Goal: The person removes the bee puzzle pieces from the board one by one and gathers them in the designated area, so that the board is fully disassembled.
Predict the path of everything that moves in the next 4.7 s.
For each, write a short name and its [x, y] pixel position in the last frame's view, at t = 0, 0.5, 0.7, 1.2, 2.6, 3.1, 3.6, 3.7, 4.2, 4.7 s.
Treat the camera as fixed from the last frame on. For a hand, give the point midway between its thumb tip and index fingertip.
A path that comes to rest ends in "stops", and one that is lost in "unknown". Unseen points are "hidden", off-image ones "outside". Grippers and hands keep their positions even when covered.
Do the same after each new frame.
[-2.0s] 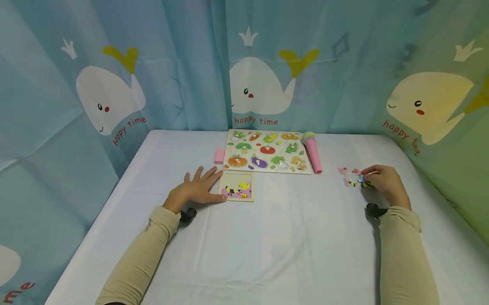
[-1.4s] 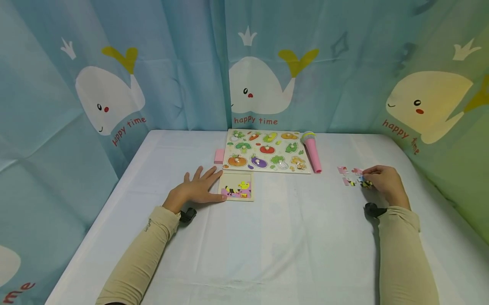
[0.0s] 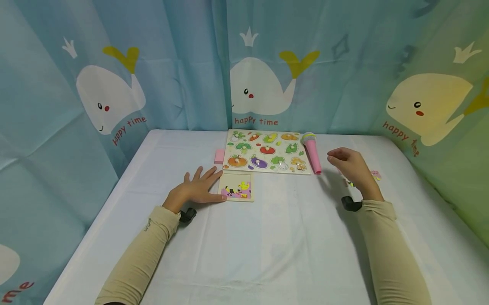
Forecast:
right hand: [337, 155] [316, 157] [309, 159] [288, 165] [255, 184] [255, 187] [254, 186] [253, 185] [253, 182] [258, 176]

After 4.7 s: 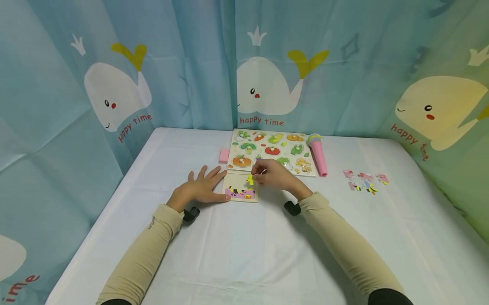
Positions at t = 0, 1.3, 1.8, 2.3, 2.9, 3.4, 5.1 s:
yellow puzzle piece: [251, 180] [288, 170] [307, 165] [319, 160] [343, 156] [365, 162] [386, 189]
right hand: [263, 177] [301, 167] [321, 162] [334, 158] [358, 153] [379, 158] [405, 184]

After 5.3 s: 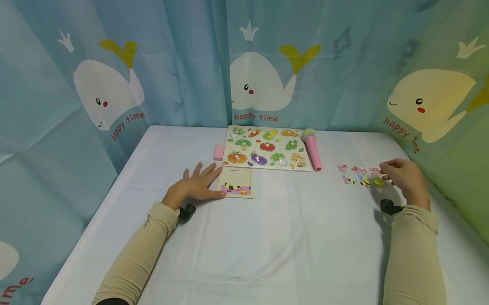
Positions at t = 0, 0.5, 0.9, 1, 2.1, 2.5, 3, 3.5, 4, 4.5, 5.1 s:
right hand: [391, 166] [361, 150] [322, 153] [316, 154] [282, 156] [272, 159] [262, 164] [250, 168] [242, 171] [239, 179] [237, 186]

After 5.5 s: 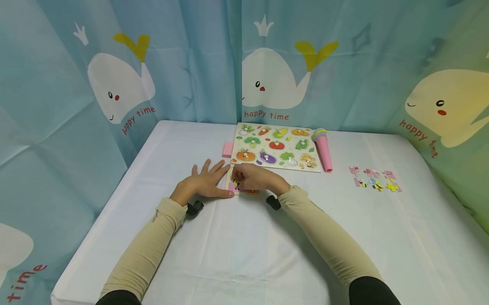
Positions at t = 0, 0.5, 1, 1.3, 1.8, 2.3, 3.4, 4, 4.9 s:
pink corner puzzle piece: [233, 186] [233, 186] [232, 186] [234, 184] [240, 180] [247, 179] [262, 175] [274, 172] [292, 168]
right hand: [245, 184] [243, 182] [243, 181] [245, 178] [252, 174] [259, 173] [274, 168] [285, 166] [303, 163]

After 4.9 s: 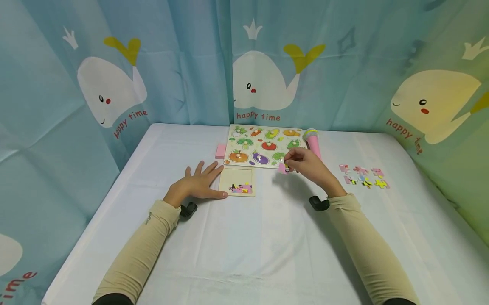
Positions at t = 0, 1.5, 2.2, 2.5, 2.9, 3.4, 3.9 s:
pink corner puzzle piece: [284, 168] [328, 164] [351, 170] [353, 177] [355, 190] [354, 192] [355, 195]
right hand: [295, 162] [339, 158] [361, 164] [364, 172] [363, 183] [362, 187] [357, 178]

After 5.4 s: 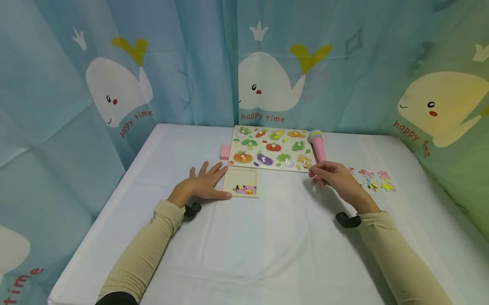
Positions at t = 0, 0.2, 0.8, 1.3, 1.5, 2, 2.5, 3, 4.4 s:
right hand: [320, 171] [315, 171] [303, 166] [291, 164] [285, 164] [269, 170] [258, 180] [252, 188] [254, 188]

